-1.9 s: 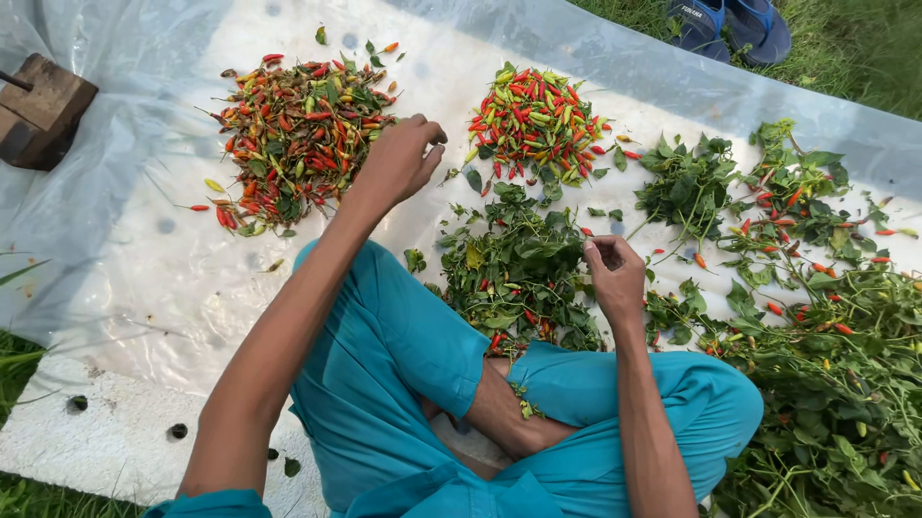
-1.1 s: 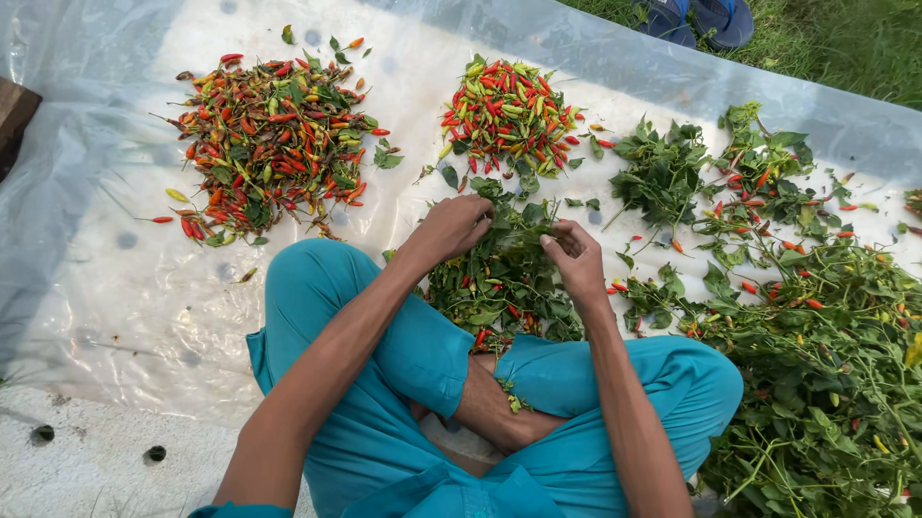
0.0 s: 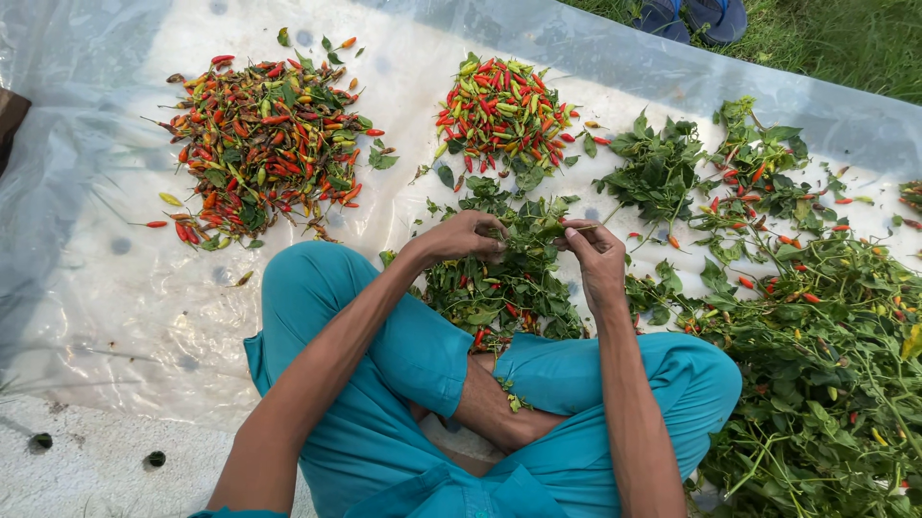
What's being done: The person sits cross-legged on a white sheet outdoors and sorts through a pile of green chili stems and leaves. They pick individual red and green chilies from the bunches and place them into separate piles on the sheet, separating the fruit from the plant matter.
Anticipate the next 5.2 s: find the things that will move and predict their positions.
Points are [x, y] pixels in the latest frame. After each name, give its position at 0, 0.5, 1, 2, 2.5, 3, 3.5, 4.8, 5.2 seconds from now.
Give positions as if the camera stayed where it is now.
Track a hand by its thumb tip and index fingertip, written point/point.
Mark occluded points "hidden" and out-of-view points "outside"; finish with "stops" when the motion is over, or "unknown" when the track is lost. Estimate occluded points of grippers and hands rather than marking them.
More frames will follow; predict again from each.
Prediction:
thin green chili sprig: [537, 226] [543, 226] [549, 226] [605, 196] hidden hidden hidden hidden hidden
left hand: [507, 248]/[510, 240] [501, 255]/[505, 261] [492, 232]/[505, 209] [496, 236]/[492, 237] [491, 225]/[487, 226] [523, 236]/[521, 245] [523, 235]/[506, 255] [503, 244]/[517, 242] [296, 129]/[294, 120]
right hand: [566, 230]/[565, 222] [567, 234]/[567, 228] [578, 231]/[579, 228] [630, 212]/[630, 205] [538, 315]/[547, 304] [558, 268]/[549, 264] [541, 255]/[540, 234] [546, 252]/[550, 250] [543, 251]/[549, 249]

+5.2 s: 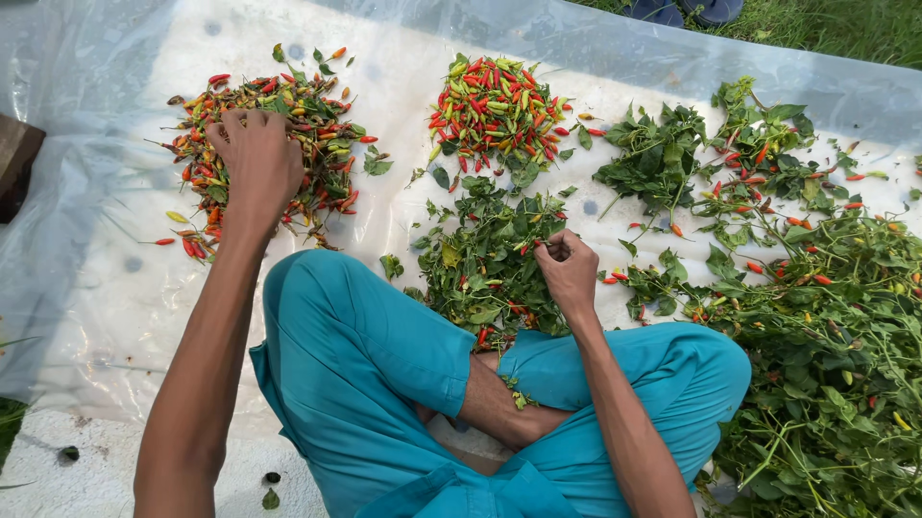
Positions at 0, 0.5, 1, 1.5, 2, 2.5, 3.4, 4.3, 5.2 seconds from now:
leafy chili sprig: [536, 226] [536, 224] [535, 225] [531, 225] [609, 237] [639, 219] [595, 221] hidden hidden
left hand: [287, 140]/[284, 132] [514, 247]/[526, 242] [514, 252]/[517, 229] [503, 239]/[517, 224] [504, 295]/[528, 287] [499, 251]/[513, 251] [536, 254]/[528, 256] [504, 230]/[528, 227] [522, 232]/[517, 250]
right hand: [539, 246]/[546, 243] [543, 248]/[545, 247] [534, 251]/[535, 251] [523, 246]/[530, 250] [637, 221]/[627, 217] [673, 221]/[662, 214] [611, 224]/[600, 219] [587, 226]/[586, 231] [535, 247]/[536, 246]

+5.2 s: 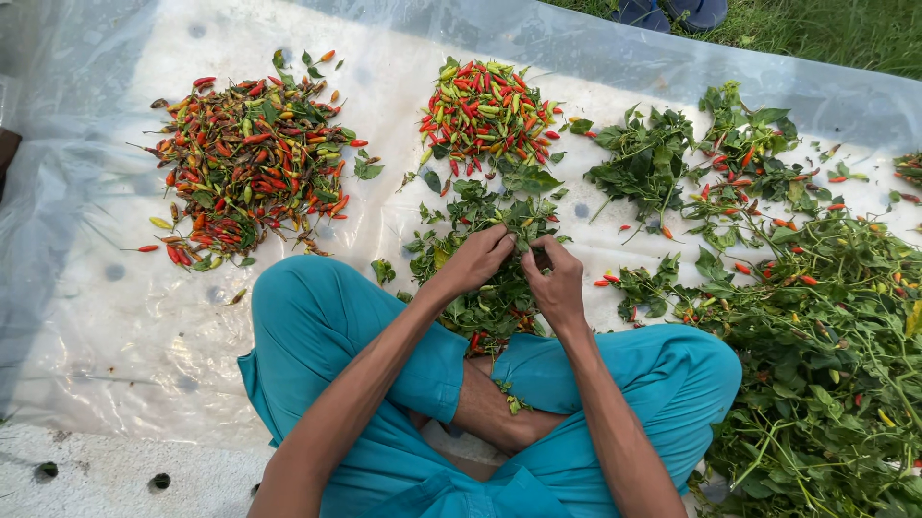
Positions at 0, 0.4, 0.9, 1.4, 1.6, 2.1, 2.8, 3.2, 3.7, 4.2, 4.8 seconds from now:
bunch of dark green chili leaves: [529, 224] [529, 228] [570, 237] [580, 232] [580, 232] [576, 229] [546, 238] [602, 224] [613, 215] [633, 181] [633, 181]
left hand: [513, 235]/[508, 253] [503, 238]/[518, 233] [484, 233]/[504, 233] [501, 243]/[508, 259] [509, 268]/[522, 271] [515, 267]/[513, 285] [513, 253]/[536, 270] [483, 116]/[502, 118] [480, 191]/[487, 188] [464, 211]/[470, 207] [475, 211]/[484, 211]
right hand: [527, 250]/[527, 249] [518, 251]/[516, 255] [586, 227]/[582, 233] [608, 225]/[602, 230] [610, 226]/[606, 230] [601, 222]/[600, 227] [557, 237]/[553, 232] [597, 237]/[586, 235] [623, 228]/[611, 233] [595, 223]/[594, 214] [537, 218]/[537, 209]

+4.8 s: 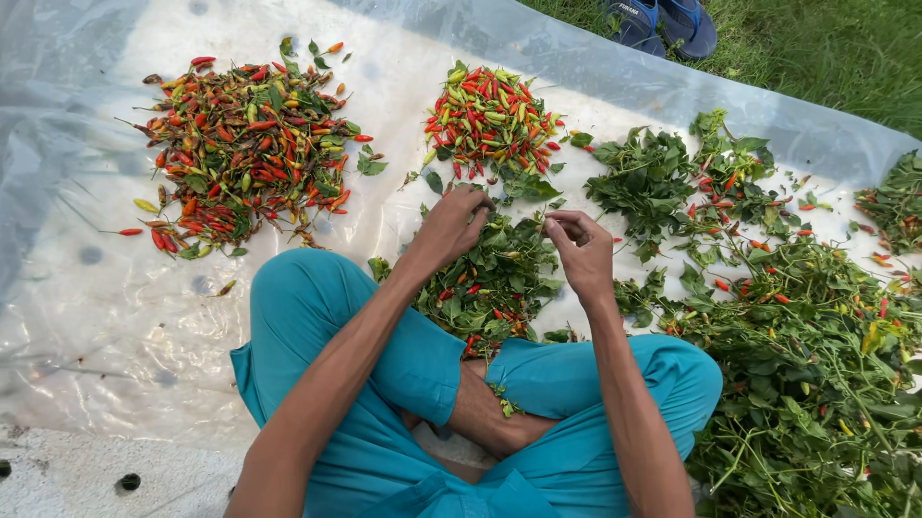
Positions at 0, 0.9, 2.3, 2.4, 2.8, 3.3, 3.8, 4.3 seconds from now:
small red chili: hidden hidden [476, 289] [482, 281] [498, 256] [496, 248] [496, 272] hidden
left hand: [484, 212]/[491, 212] [517, 249]/[521, 260] [465, 293]/[461, 289] [467, 289]/[461, 285] [490, 278]/[497, 257] [509, 265]/[507, 249] [502, 246]/[516, 253] [505, 274]/[505, 279]
right hand: [546, 222]/[545, 214] [554, 228]/[553, 226] [523, 291]/[524, 283] [522, 292]/[524, 284] [523, 290]/[524, 282] [515, 276]/[516, 262] [520, 265]/[516, 270] [515, 270]/[515, 278]

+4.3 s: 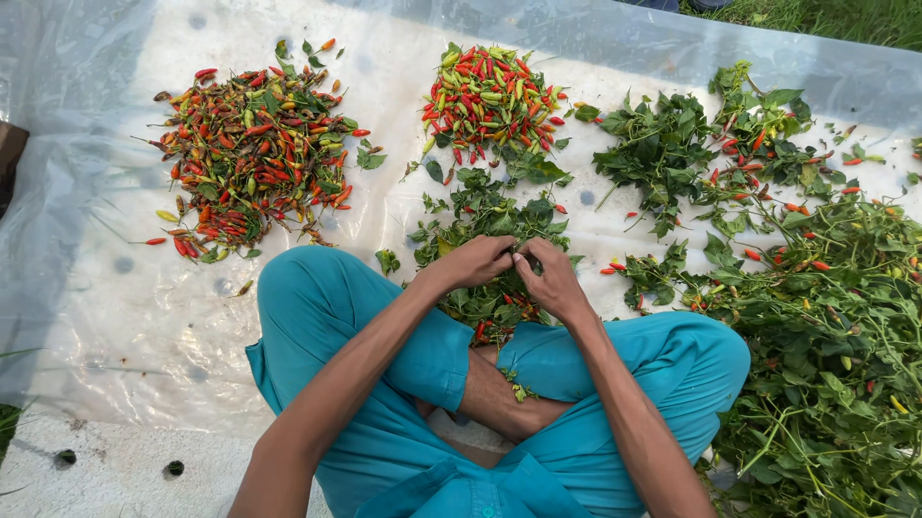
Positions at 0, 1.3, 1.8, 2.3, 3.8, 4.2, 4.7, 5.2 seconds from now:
dark green chili leaf: [524, 253] [544, 213] [591, 227] stops
long leafy chili stem: hidden hidden hidden hidden [507, 257] [526, 233] [515, 231] [515, 224]
left hand: [509, 259]/[510, 264] [506, 212]/[527, 208] [504, 98]/[504, 88] [450, 183]/[455, 179] [457, 187]/[463, 185] [466, 195]/[496, 186] [504, 217]/[511, 230] [503, 213]/[502, 237]
right hand: [516, 255]/[517, 263] [554, 225]/[556, 221] [592, 242]/[591, 223] [535, 250]/[531, 233] [522, 279]/[517, 275] [552, 242]/[545, 240] [532, 245]/[528, 246] [532, 244]/[526, 244]

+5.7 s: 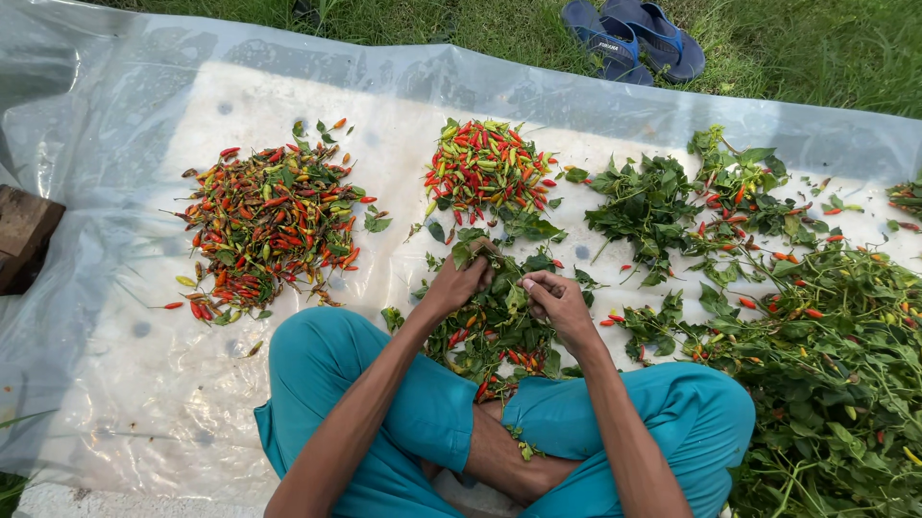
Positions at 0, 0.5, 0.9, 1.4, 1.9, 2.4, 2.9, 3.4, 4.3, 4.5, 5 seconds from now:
long leafy chili stem: [506, 273] [513, 269] [512, 269] [515, 272] [546, 236] [646, 198] stops
small red chili: hidden hidden hidden hidden hidden hidden hidden hidden hidden [473, 255] [445, 258]
left hand: [485, 260]/[497, 257] [473, 260]/[484, 256] [471, 247]/[467, 238] [477, 264]/[479, 272] [474, 260]/[494, 256] [466, 263]/[484, 261] [471, 317]/[459, 322] [495, 298]/[485, 309] [462, 277]/[464, 265] [465, 262]/[455, 264] [442, 256]/[443, 259]
right hand: [527, 280]/[521, 282] [540, 279]/[534, 278] [536, 282]/[531, 280] [529, 286]/[524, 286] [554, 273]/[545, 269] [660, 231]/[683, 227] [569, 291]/[568, 287] [571, 291]/[569, 288] [563, 296]/[559, 292] stops

